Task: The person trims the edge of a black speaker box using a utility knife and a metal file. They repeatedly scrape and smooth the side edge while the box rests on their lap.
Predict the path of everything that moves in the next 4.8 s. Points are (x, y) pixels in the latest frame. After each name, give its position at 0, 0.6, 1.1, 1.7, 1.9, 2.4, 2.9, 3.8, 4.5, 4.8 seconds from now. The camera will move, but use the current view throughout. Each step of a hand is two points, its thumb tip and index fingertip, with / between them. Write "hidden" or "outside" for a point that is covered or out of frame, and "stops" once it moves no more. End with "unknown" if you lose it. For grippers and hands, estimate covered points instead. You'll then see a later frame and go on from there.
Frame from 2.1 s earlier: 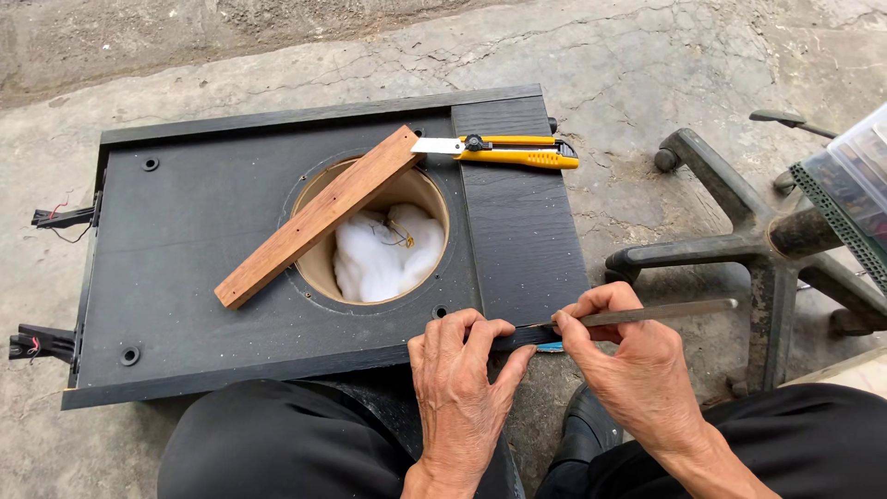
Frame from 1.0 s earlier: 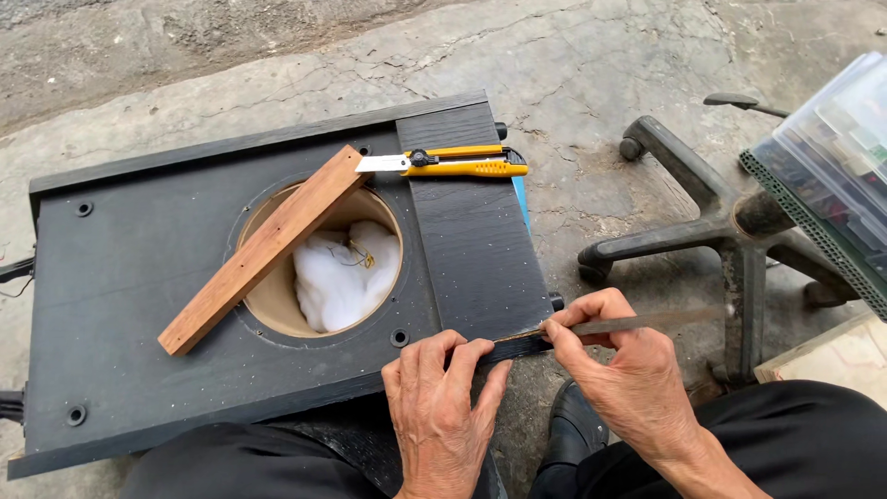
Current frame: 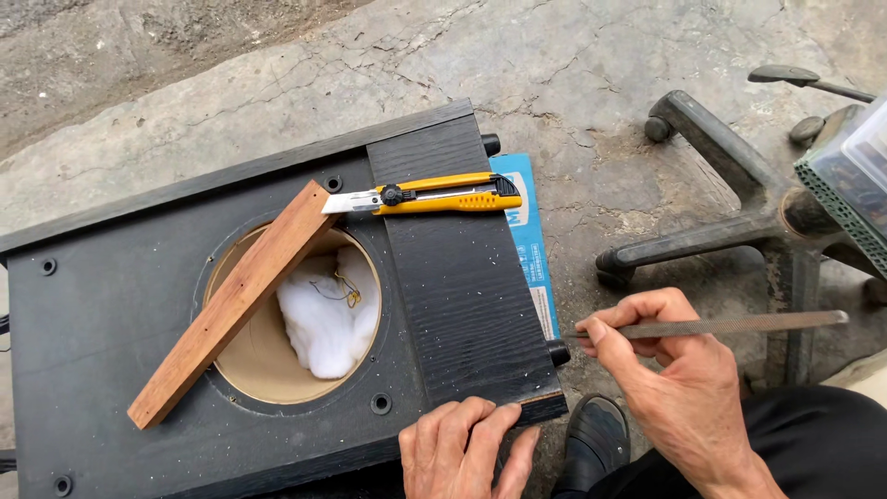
thin metal file: (710, 326) (714, 342) (694, 374) (658, 383) (651, 385) (660, 377) (617, 379) (633, 392) (643, 416) (655, 407)
right hand: (591, 325)/(607, 327) (634, 337)/(648, 336) (608, 373)/(613, 368) (586, 381)/(590, 376) (584, 382)/(593, 378) (586, 363)/(592, 364) (558, 363)/(564, 366) (556, 381)/(565, 382) (561, 386)/(568, 382) (575, 373)/(579, 370)

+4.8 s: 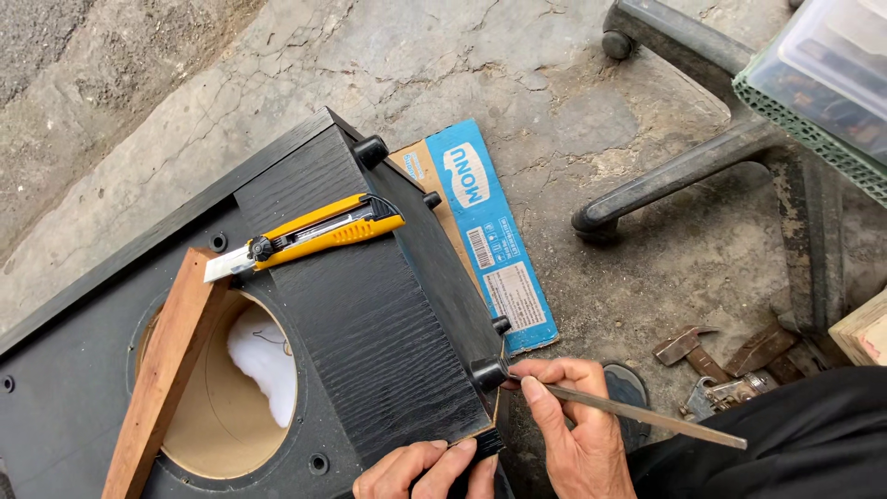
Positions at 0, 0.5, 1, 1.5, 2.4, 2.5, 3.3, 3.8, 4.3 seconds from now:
thin metal file: (626, 412) (638, 406) (630, 383) (566, 434) (556, 385) (559, 389) (561, 377) (596, 341) (606, 323)
right hand: (532, 386)/(540, 380) (543, 395)/(547, 388) (547, 386)/(532, 386) (536, 419)/(515, 425) (535, 402)/(522, 402) (538, 402)/(524, 407) (536, 384)/(519, 388) (580, 355)/(549, 348) (601, 319)/(565, 336)

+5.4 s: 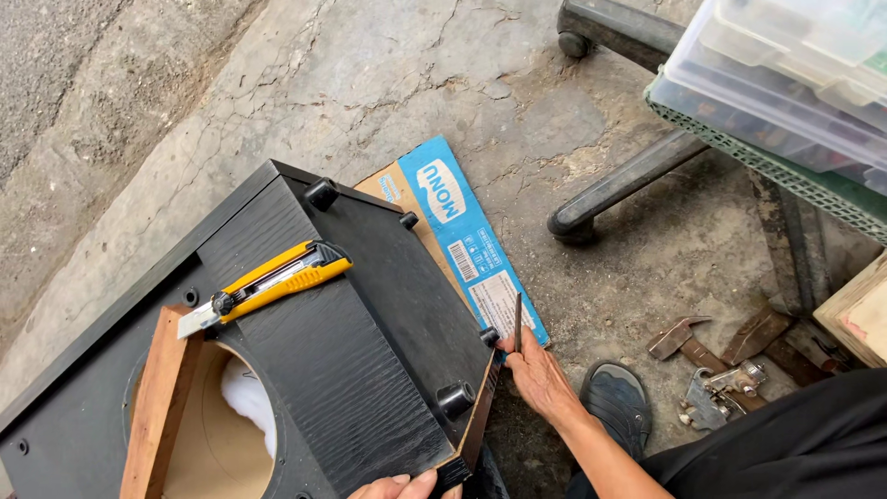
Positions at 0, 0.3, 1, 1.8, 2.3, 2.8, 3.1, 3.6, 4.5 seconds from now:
thin metal file: (517, 333) (513, 333) (544, 306) (542, 491) outside (506, 480) (584, 480) (327, 387) (309, 397)
yellow utility knife: (268, 286) (268, 286) (268, 286) (268, 286) (268, 286) (268, 286) (268, 286) (268, 286) (279, 376)
right hand: (513, 356)/(504, 350) (514, 356)/(504, 347) (522, 311)/(536, 346) outside/(449, 495) outside outside/(434, 485) (509, 483)/(512, 483) (375, 407)/(357, 371) (312, 399)/(263, 371)

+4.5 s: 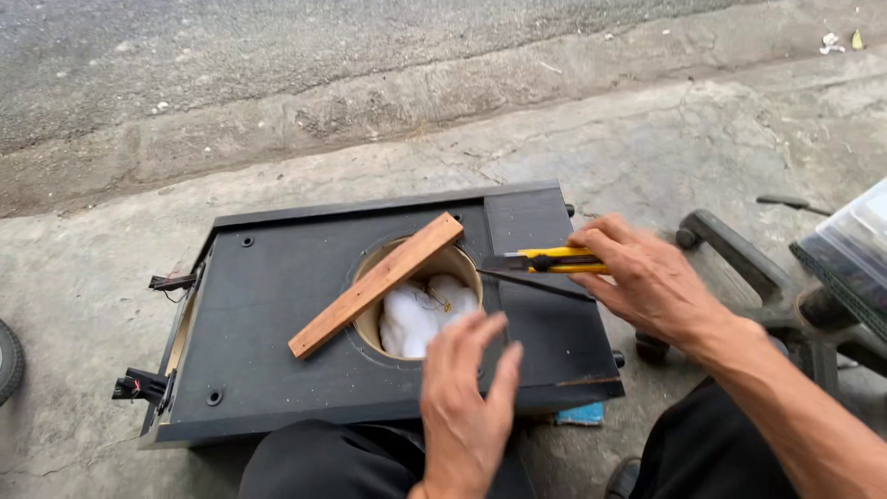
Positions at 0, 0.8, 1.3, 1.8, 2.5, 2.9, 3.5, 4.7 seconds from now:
yellow utility knife: (557, 261) (656, 321) (666, 349) (659, 351) (652, 344) (654, 342) (660, 345) (665, 340)
left hand: (515, 350)/(501, 319) (564, 370)/(564, 373) (564, 383)/(570, 376) (557, 384)/(562, 384) (557, 385)/(559, 383) (561, 383)/(563, 381) (560, 389)/(562, 385) (568, 383)/(570, 381)
right hand: (576, 278)/(573, 245) (645, 353)/(641, 336) (604, 352)/(611, 360) (597, 357)/(610, 358) (589, 354)/(597, 362) (591, 351)/(599, 362) (595, 354)/(609, 357) (601, 347)/(610, 360)

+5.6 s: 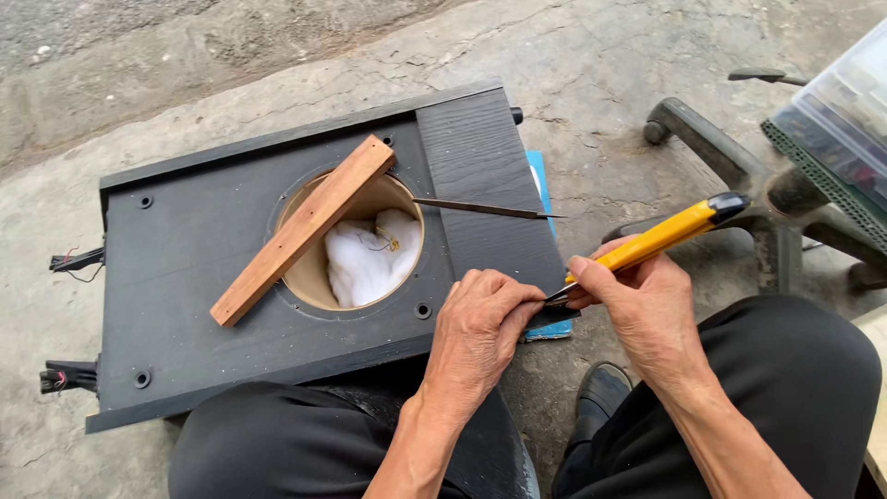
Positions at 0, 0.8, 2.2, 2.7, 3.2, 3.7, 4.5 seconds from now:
yellow utility knife: (646, 244) (619, 252) (624, 244) (689, 249) (632, 246) (632, 244) (624, 247)
left hand: (539, 300)/(542, 301) (509, 308)/(514, 305) (524, 308)/(525, 304) (565, 304)/(570, 298) (527, 306)/(531, 303) (531, 307)/(534, 302) (520, 308)/(526, 304)
right hand: (573, 261)/(594, 259) (544, 272)/(559, 273) (551, 267)/(561, 281) (609, 260)/(624, 265) (552, 272)/(569, 268) (555, 271)/(572, 272) (546, 274)/(563, 274)

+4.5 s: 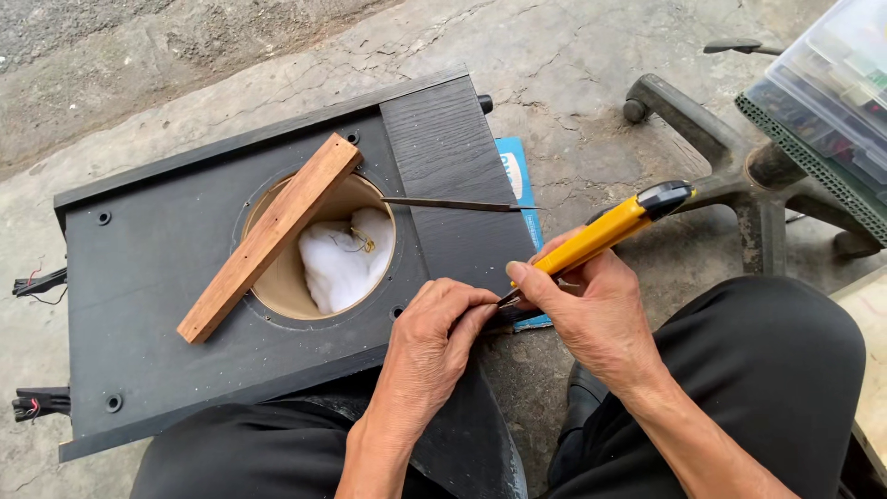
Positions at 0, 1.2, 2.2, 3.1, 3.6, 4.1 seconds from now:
yellow utility knife: (595, 237) (615, 231) (648, 219) (601, 230) (596, 230) (621, 218)
left hand: (490, 307)/(497, 303) (516, 307)/(520, 299) (539, 294)/(543, 283) (499, 304)/(502, 299) (499, 304)/(497, 302) (518, 297)/(519, 295)
right hand: (517, 270)/(534, 268) (536, 266)/(553, 264) (564, 252)/(584, 248) (521, 266)/(540, 262) (518, 273)/(535, 264) (540, 258)/(558, 251)

